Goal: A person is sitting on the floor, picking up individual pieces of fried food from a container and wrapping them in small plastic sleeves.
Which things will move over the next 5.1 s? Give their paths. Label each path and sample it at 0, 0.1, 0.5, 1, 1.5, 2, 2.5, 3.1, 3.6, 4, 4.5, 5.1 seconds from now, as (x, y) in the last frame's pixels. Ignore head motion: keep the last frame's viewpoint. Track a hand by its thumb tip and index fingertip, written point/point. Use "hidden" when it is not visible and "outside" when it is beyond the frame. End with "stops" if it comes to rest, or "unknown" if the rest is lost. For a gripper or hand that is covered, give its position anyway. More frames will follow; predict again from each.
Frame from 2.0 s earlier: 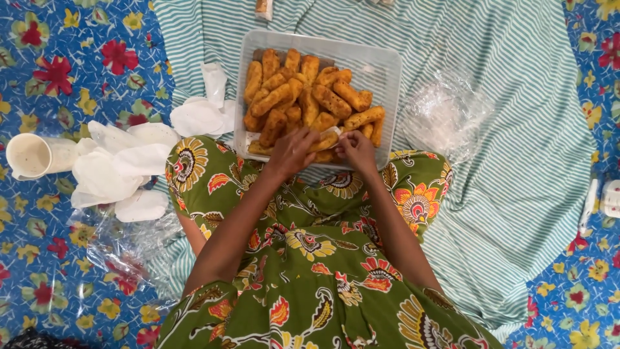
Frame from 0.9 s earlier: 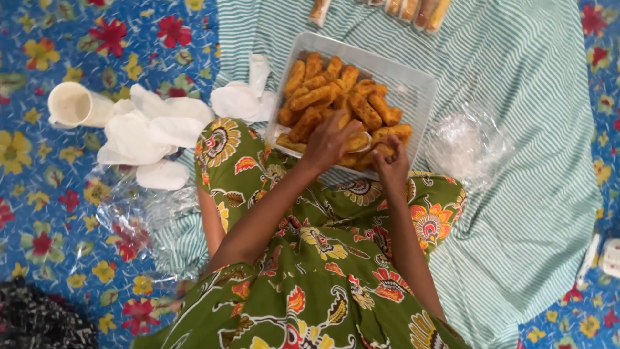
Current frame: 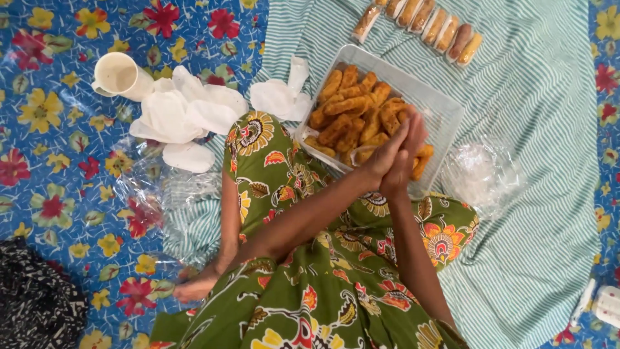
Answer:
left hand: (413, 137)/(410, 111) (407, 128)/(415, 113) (305, 101)/(293, 85) (273, 104)/(272, 102) (229, 128)/(232, 121) (165, 187)/(141, 185) (194, 183)/(166, 173) (171, 169)/(159, 163) (172, 167)/(158, 161) (277, 140)/(273, 130) (288, 141)/(290, 137) (286, 139)/(289, 137)
right hand: (415, 147)/(422, 122) (396, 144)/(410, 113) (404, 175)/(418, 160) (403, 181)/(420, 172) (403, 181)/(416, 173) (406, 182)/(415, 175) (407, 182)/(413, 176) (406, 182)/(412, 177) (410, 182)/(415, 179) (416, 185)/(424, 178) (478, 192)/(498, 184) (472, 186)/(480, 183)

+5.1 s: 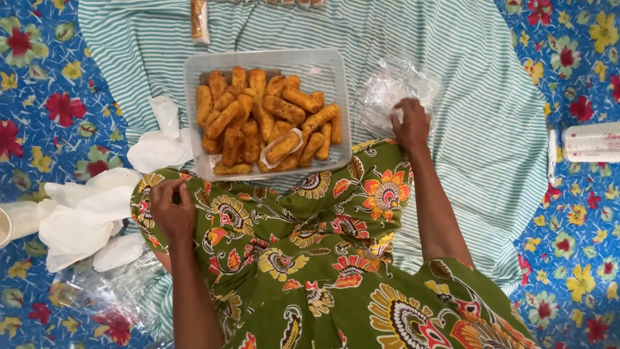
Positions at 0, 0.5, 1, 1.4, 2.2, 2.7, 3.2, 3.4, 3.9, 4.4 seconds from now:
small clear plastic sleeve: hidden hidden hidden (448, 68) (318, 144) (314, 160) (298, 156) (278, 153) (270, 163) (287, 174)
bunch of clear plastic sleeves: (397, 92) (397, 94) (397, 95) (446, 68) (327, 132) (323, 149) (334, 151) (347, 149) (397, 112) (383, 121)
left hand: (184, 185)/(184, 183) (183, 185)/(183, 183) (182, 185)/(183, 184) (198, 179)/(193, 172) (299, 179)/(290, 160) (290, 186)/(293, 183) (271, 183)/(268, 173) (261, 182)/(259, 173) (258, 188)/(254, 179) (277, 191)/(275, 179)
right hand: (392, 116)/(397, 109) (398, 113)/(404, 106) (405, 112)/(410, 110) (444, 102)/(449, 105) (339, 150)/(343, 151) (319, 159)/(311, 154) (342, 166)/(331, 149) (353, 164)/(343, 144) (407, 128)/(425, 120) (349, 165)/(326, 169)

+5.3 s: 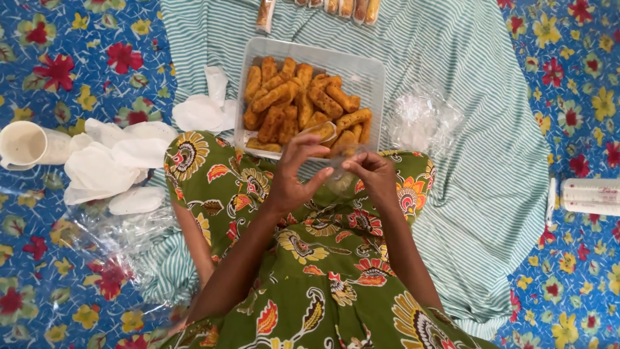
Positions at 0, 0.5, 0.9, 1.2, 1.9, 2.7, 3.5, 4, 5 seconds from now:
small clear plastic sleeve: (341, 167) (332, 175) (333, 177) (331, 180) (327, 186) (350, 161) (358, 163) (362, 166) (355, 166)
left hand: (331, 168)/(328, 147) (328, 192)/(329, 179) (324, 187)/(325, 184) (323, 191)/(322, 188) (321, 199)/(326, 199) (326, 166)/(329, 151) (330, 178)/(333, 166) (328, 175)/(335, 165) (341, 179)/(344, 158)
right hand: (342, 165)/(349, 165) (331, 185)/(335, 179) (331, 185)/(332, 160) (331, 188)/(330, 175) (331, 198)/(330, 195) (367, 155)/(347, 144) (383, 153)/(367, 130) (401, 154)/(374, 131) (377, 143)/(357, 136)

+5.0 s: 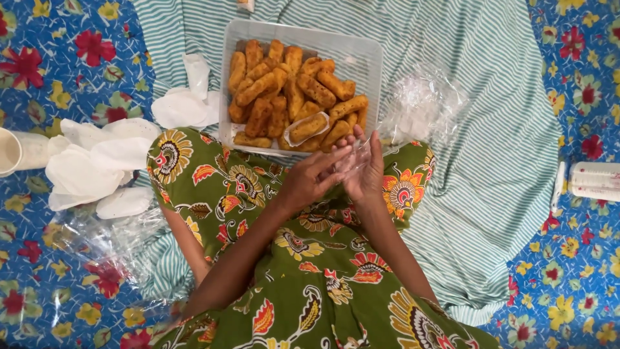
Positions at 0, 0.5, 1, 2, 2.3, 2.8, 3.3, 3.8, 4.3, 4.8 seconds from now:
fried roll in white paper liner: (307, 129) (307, 129) (318, 125) (316, 130) (330, 157) (333, 180) (340, 178) (355, 171) (359, 165) (360, 160)
small clear plastic sleeve: (356, 160) (374, 161) (390, 172) (393, 165) (387, 161) (375, 162) (376, 161) (380, 160) (382, 149) (375, 147)
left hand: (340, 175)/(343, 153) (314, 149)/(312, 139) (312, 139)/(306, 116) (311, 142)/(304, 130) (321, 175)/(319, 150) (333, 190)/(333, 166) (342, 185)/(335, 165) (353, 177)/(348, 160) (344, 186)/(341, 165) (339, 177)/(340, 168)
right hand: (379, 135)/(358, 127) (409, 138)/(387, 130) (426, 151)/(405, 143) (434, 144)/(408, 133) (430, 138)/(402, 126) (409, 138)/(378, 121) (401, 145)/(374, 125) (377, 152)/(370, 133) (375, 145)/(372, 128) (365, 146)/(357, 134)

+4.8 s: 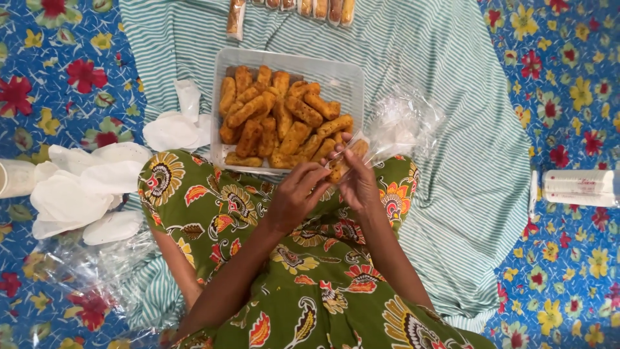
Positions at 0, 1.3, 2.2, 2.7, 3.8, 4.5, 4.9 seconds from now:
fried roll in white paper liner: (347, 161) (318, 189) (366, 131) (368, 132) (366, 134) (357, 126) (371, 128)
small clear plastic sleeve: (359, 150) (316, 173) (381, 114) (382, 115) (378, 118) (369, 107) (384, 109)
left hand: (327, 180)/(328, 171) (317, 125)/(314, 132) (324, 155)/(320, 146) (340, 164)/(337, 147) (332, 159)/(331, 158) (338, 159)/(331, 159) (347, 162)/(342, 159)
right hand: (350, 150)/(342, 140) (306, 209)/(298, 187) (359, 130)/(358, 112) (366, 132)/(360, 111) (347, 141)/(341, 123) (368, 148)/(354, 90) (404, 100)/(378, 77)

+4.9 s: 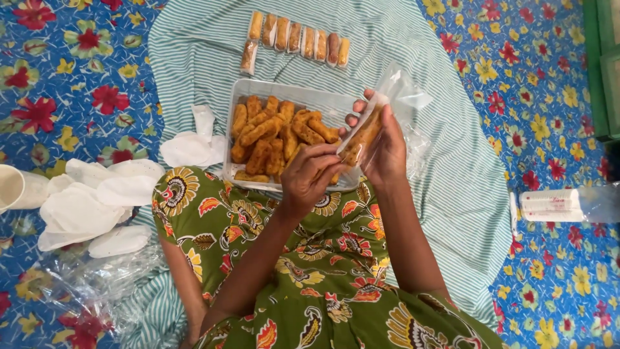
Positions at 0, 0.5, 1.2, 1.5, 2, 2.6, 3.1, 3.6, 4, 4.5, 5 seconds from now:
fried roll in white paper liner: (363, 133) (359, 132) (358, 123) (363, 114) (361, 117) (364, 153) (359, 190) (349, 182) (339, 177) (335, 178) (332, 177)
small clear plastic sleeve: (374, 116) (367, 120) (360, 120) (359, 119) (354, 125) (366, 167) (368, 198) (354, 186) (345, 181) (339, 180) (337, 178)
left hand: (344, 162)/(340, 159) (340, 159)/(336, 159) (338, 151)/(320, 148) (338, 145)/(323, 144) (335, 139)/(325, 145) (350, 169)/(339, 161) (355, 178)/(354, 171) (338, 166)/(337, 168) (326, 161)/(321, 166) (319, 161)/(311, 170) (315, 162)/(308, 170)
right hand: (391, 109)/(367, 92) (374, 118)/(361, 98) (356, 127)/(349, 104) (345, 131)/(345, 107) (339, 135)/(342, 113) (360, 180)/(350, 165) (367, 210)/(353, 199) (358, 196)/(351, 174) (355, 180)/(357, 181) (348, 179)/(357, 184) (347, 178)/(356, 181)

